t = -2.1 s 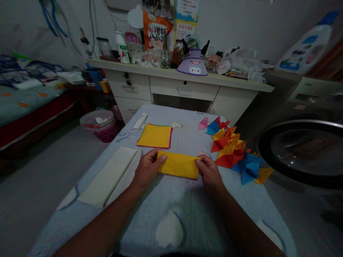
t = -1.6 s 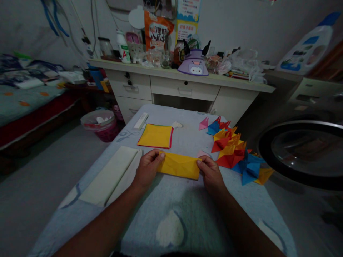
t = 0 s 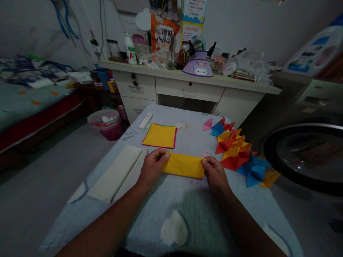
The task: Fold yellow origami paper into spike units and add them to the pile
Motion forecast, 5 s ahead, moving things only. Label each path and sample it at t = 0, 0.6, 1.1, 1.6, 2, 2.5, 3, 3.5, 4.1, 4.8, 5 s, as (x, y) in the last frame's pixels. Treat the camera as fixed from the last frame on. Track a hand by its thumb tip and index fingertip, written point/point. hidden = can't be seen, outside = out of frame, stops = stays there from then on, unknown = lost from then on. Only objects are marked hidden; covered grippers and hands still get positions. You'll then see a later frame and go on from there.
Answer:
left hand: (170, 155)/(169, 156) (170, 156)/(169, 157) (169, 156)/(168, 158) (171, 161)/(172, 163) (172, 161)/(172, 162) (172, 162)/(176, 158) (180, 171)/(177, 166) (175, 175)/(176, 167) (165, 173)/(178, 168) (176, 175)/(176, 153) (176, 177)/(176, 153)
right hand: (202, 161)/(203, 164) (202, 161)/(203, 164) (201, 161)/(202, 164) (200, 161)/(202, 167) (201, 161)/(201, 166) (200, 163)/(199, 159) (186, 168)/(196, 164) (189, 174)/(199, 163) (205, 175)/(207, 157) (197, 168)/(200, 154) (201, 167)/(200, 154)

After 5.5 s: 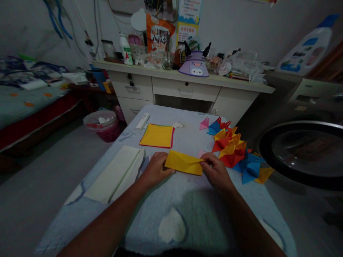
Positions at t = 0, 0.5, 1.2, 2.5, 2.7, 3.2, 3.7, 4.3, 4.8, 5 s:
left hand: (173, 169)/(174, 158) (170, 165)/(174, 165) (173, 171)/(176, 171) (173, 171)/(179, 166) (172, 174)/(179, 171) (172, 171)/(174, 172) (171, 167)/(167, 170) (170, 167)/(167, 168) (173, 166)/(169, 160) (173, 167)/(170, 161)
right hand: (202, 162)/(201, 163) (207, 160)/(205, 161) (203, 167)/(202, 164) (196, 170)/(193, 171) (197, 175)/(190, 172) (196, 175)/(191, 175) (197, 169)/(198, 172) (196, 165)/(200, 170) (195, 164)/(199, 168) (195, 164)/(198, 163)

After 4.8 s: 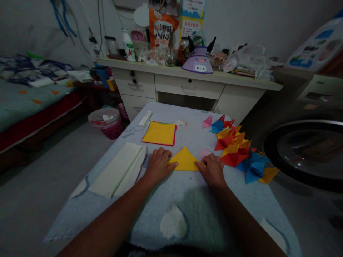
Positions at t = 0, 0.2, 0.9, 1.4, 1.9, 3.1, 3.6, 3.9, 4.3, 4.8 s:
yellow origami paper sheet: (185, 161) (185, 161) (189, 167) (188, 175) (189, 179) (188, 180) (186, 174) (184, 170) (184, 164) (183, 164)
left hand: (175, 164)/(171, 158) (175, 165)/(172, 159) (180, 170)/(182, 167) (182, 177)/(181, 178) (184, 175)/(179, 179) (185, 170)/(182, 175) (183, 164)/(180, 170) (180, 161)/(178, 166) (177, 156)/(176, 161) (177, 157)/(175, 159)
right hand: (197, 162)/(201, 166) (197, 162)/(200, 161) (198, 164)/(198, 169) (195, 170)/(197, 175) (194, 170)/(194, 174) (192, 171)/(195, 176) (193, 173)/(193, 174) (191, 169)/(194, 173) (194, 166)/(194, 162) (197, 165)/(196, 159)

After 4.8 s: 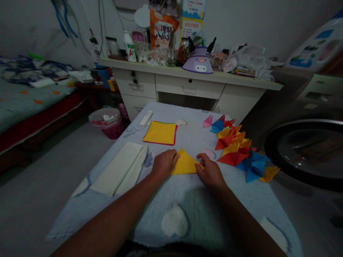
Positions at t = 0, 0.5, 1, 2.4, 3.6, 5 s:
left hand: (178, 156)/(175, 159) (177, 157)/(176, 159) (175, 157)/(174, 156) (169, 170)/(175, 165) (152, 184)/(156, 182) (176, 166)/(178, 159)
right hand: (197, 165)/(196, 159) (188, 172)/(181, 167) (184, 175)/(179, 167) (181, 170)/(183, 159) (205, 170)/(203, 148) (195, 166)/(191, 157)

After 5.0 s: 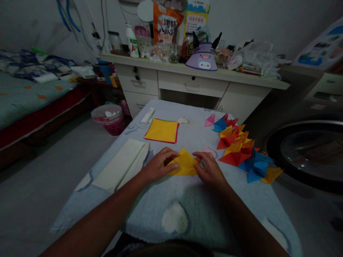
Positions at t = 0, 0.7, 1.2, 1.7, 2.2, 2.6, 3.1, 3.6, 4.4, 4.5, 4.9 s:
yellow origami paper sheet: (184, 163) (184, 159) (183, 155) (184, 154) (186, 153) (188, 155) (188, 158) (187, 158) (186, 154) (186, 154) (186, 157)
left hand: (178, 165)/(180, 157) (174, 158)/(176, 148) (173, 154)/(172, 144) (173, 154)/(172, 144) (168, 155)/(171, 149) (166, 166)/(176, 151) (173, 166)/(179, 160) (174, 164)/(176, 160) (175, 163)/(174, 156) (175, 163)/(173, 148) (179, 167)/(180, 159)
right hand: (196, 165)/(193, 156) (203, 165)/(197, 161) (201, 168)/(195, 158) (204, 166)/(196, 159) (205, 162)/(202, 160) (206, 161)/(205, 159) (206, 162)/(204, 160) (205, 163)/(204, 161) (203, 162)/(204, 165) (203, 161)/(204, 163) (202, 162)/(204, 161)

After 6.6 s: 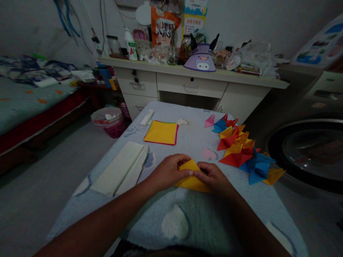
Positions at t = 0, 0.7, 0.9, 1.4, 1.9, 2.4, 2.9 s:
yellow origami paper sheet: (192, 178) (191, 178) (191, 179) (191, 178) (189, 165) (191, 162) (189, 161)
left hand: (192, 172)/(192, 164) (193, 164)/(193, 167) (193, 164)/(193, 167) (191, 162)/(192, 165) (187, 150)/(186, 154) (188, 149)/(187, 150) (186, 149)/(185, 150)
right hand: (193, 173)/(193, 177) (193, 173)/(194, 176) (193, 172)/(194, 176) (193, 172)/(194, 176) (197, 171)/(197, 167) (200, 166)/(197, 160) (194, 171)/(186, 167)

